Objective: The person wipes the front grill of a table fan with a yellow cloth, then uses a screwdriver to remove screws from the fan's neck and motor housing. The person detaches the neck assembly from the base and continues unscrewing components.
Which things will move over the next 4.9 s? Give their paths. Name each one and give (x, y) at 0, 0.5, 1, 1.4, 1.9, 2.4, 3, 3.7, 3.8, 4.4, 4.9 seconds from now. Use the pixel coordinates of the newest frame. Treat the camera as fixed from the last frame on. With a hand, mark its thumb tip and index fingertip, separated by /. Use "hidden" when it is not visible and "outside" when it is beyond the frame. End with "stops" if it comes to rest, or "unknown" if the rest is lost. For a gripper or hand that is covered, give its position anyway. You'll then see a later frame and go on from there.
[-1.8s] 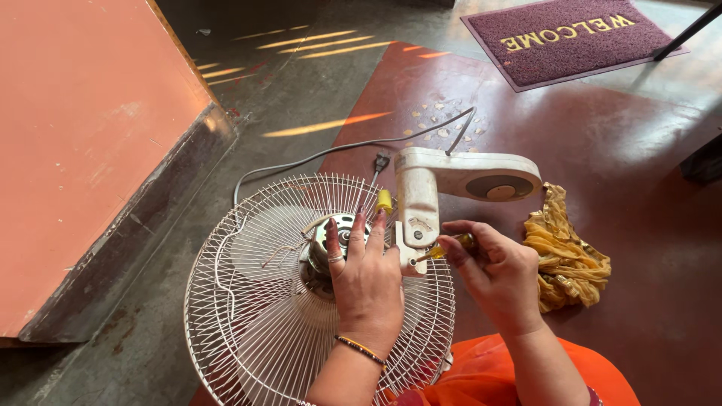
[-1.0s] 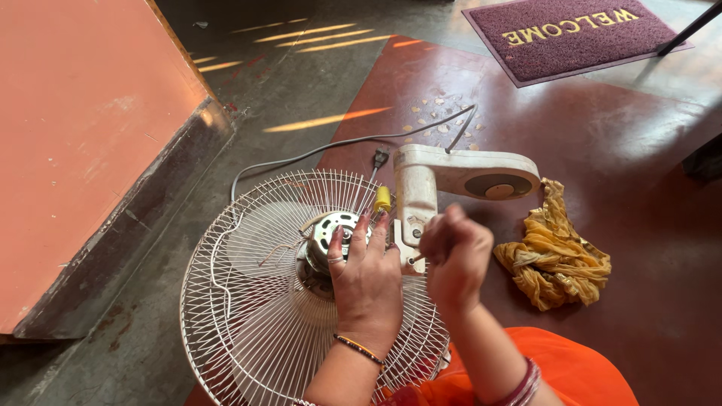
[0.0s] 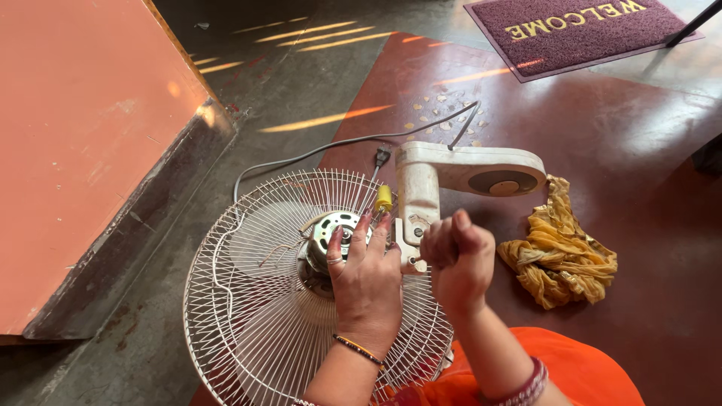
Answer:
left hand: (399, 260)/(397, 258) (408, 266)/(399, 236) (410, 262)/(419, 240) (407, 263)/(414, 262) (420, 275)/(416, 265) (423, 263)/(417, 257) (439, 269)/(426, 250) (418, 263)/(423, 252) (421, 266)/(427, 248) (427, 263)/(427, 244) (424, 261)/(428, 243)
right hand: (468, 217)/(462, 258) (466, 195)/(461, 245) (467, 236)/(439, 271) (475, 209)/(462, 258) (467, 256)/(448, 263) (476, 213)/(469, 255) (497, 195)/(469, 250) (487, 222)/(455, 240) (490, 220)/(460, 249) (512, 193)/(468, 246) (492, 217)/(466, 243)

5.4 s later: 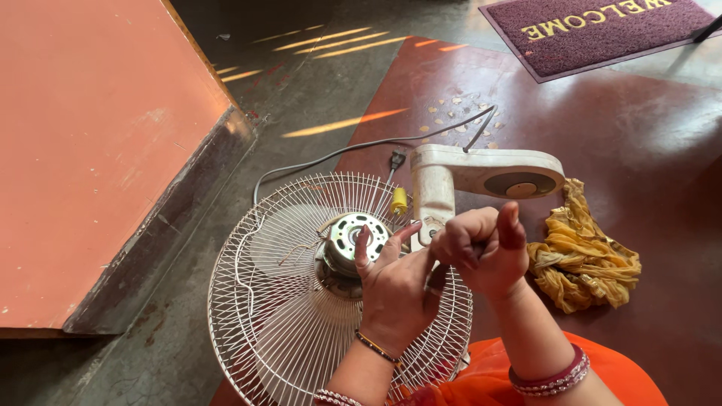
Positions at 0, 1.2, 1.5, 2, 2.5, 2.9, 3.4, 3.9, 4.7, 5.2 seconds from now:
left hand: (444, 261)/(443, 247) (443, 265)/(443, 251) (442, 259)/(439, 248) (440, 265)/(438, 245) (439, 263)/(437, 257) (442, 261)/(439, 247) (447, 262)/(446, 245) (448, 268)/(443, 252) (467, 271)/(448, 220) (439, 275)/(453, 240)
right hand: (520, 207)/(482, 257) (542, 192)/(498, 244) (525, 198)/(477, 241) (509, 218)/(473, 253) (504, 213)/(453, 242) (514, 228)/(467, 256) (542, 202)/(485, 255) (450, 240)/(481, 235) (469, 266)/(467, 241) (466, 280)/(464, 240)

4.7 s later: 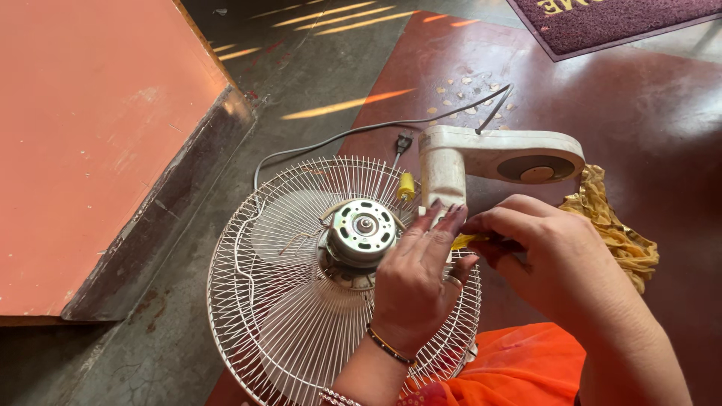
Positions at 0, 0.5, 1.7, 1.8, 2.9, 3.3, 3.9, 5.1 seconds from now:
yellow-handled screwdriver: (464, 240) (470, 240) (472, 248) (470, 247) (480, 246) (476, 250) stops
left hand: (479, 256)/(460, 203) (449, 260)/(464, 224) (475, 262)/(467, 236) (490, 275)/(469, 228) (466, 259)/(461, 240) (489, 272)/(481, 222) (469, 260)/(462, 240) (497, 283)/(479, 223)
right hand: (481, 251)/(479, 224) (478, 265)/(476, 223) (480, 261)/(491, 238) (489, 263)/(488, 236) (473, 259)/(503, 245) (499, 263)/(497, 235) (476, 253)/(503, 238) (504, 261)/(489, 236)

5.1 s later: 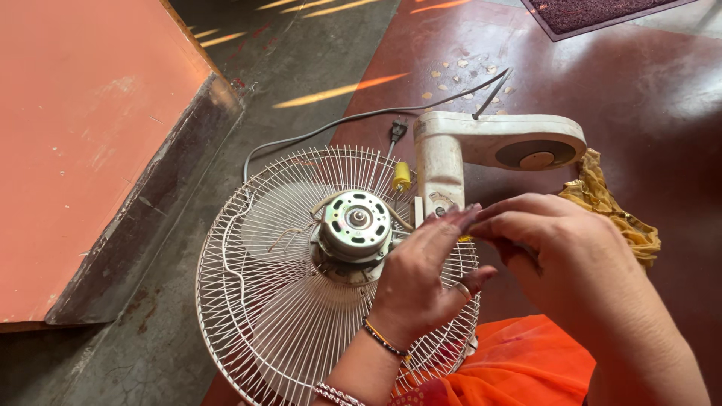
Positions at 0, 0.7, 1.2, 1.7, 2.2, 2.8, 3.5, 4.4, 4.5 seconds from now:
yellow-handled screwdriver: (467, 238) (475, 241) (474, 234) (476, 235) (478, 236) (474, 230) (483, 233) (338, 177) (341, 177)
left hand: (493, 272)/(474, 210) (487, 258)/(480, 208) (466, 252)/(465, 224) (455, 256)/(470, 217) (485, 260)/(479, 207) (482, 259)/(468, 215) (419, 271)/(424, 208) (356, 198)/(366, 183) (346, 200)/(364, 187)
right hand: (499, 249)/(484, 224) (495, 257)/(487, 228) (479, 247)/(507, 231) (483, 253)/(498, 216) (489, 248)/(498, 218) (486, 241)/(493, 204) (516, 242)/(487, 203) (450, 244)/(453, 222) (437, 252)/(445, 229)

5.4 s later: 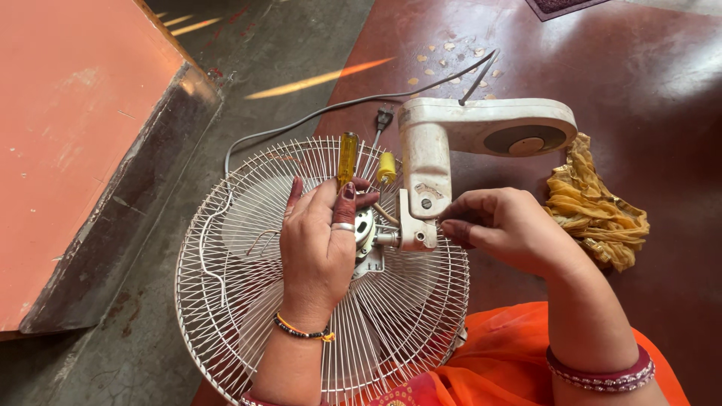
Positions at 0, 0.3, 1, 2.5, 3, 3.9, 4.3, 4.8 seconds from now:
yellow-handled screwdriver: (346, 171) (346, 170) (353, 189) (352, 238) (352, 237) (325, 188) (322, 188) (315, 194)
small dark screw: (439, 224) (443, 220) hidden (507, 248) stops
yellow cloth: (594, 213) (594, 213) (594, 199) (616, 214) stops
left hand: (343, 194)/(362, 191) (343, 194)/(362, 191) (347, 215)/(357, 190) (348, 259)/(362, 262) (346, 258)/(361, 260) (366, 235)/(318, 201) (364, 238)/(315, 194) (363, 247)/(303, 204)
right hand: (446, 230)/(440, 221) (455, 219)/(444, 219) (521, 222)/(525, 217) (425, 203)/(408, 206) (424, 202)/(415, 206) (389, 220)/(393, 206) (395, 223)/(421, 202) (390, 221)/(423, 202)

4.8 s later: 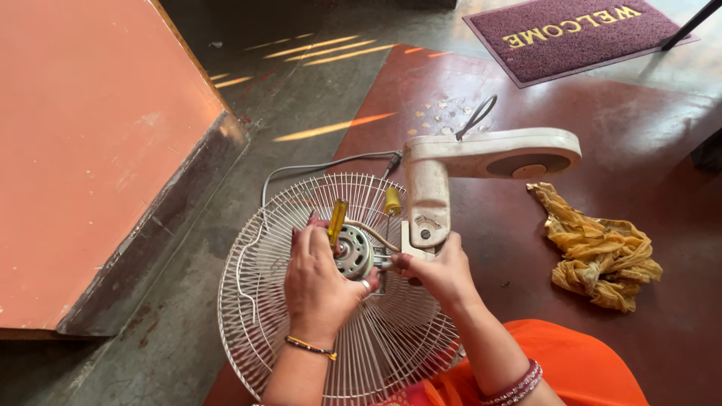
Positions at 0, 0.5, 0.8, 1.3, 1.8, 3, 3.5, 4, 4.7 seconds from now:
yellow-handled screwdriver: (336, 226) (333, 230) (331, 226) (270, 227) (280, 213) (364, 199) (326, 206) stops
white table fan: (347, 264) (346, 268) (345, 266) (345, 262) (344, 264) (356, 266) (337, 280) (324, 288) (329, 287)
left hand: (376, 275)/(325, 234) (377, 282)/(324, 233) (381, 279)/(323, 232) (306, 249)/(291, 240) (333, 241)/(302, 226) (395, 238)/(353, 209) (353, 243)/(318, 214) stops
right hand: (400, 253)/(428, 238) (401, 255)/(435, 238) (401, 260)/(440, 235) (405, 258)/(434, 236) (428, 236)/(435, 239) (418, 288)/(403, 236) (371, 338)/(382, 284) (369, 349)/(383, 288) (489, 281)/(480, 268)

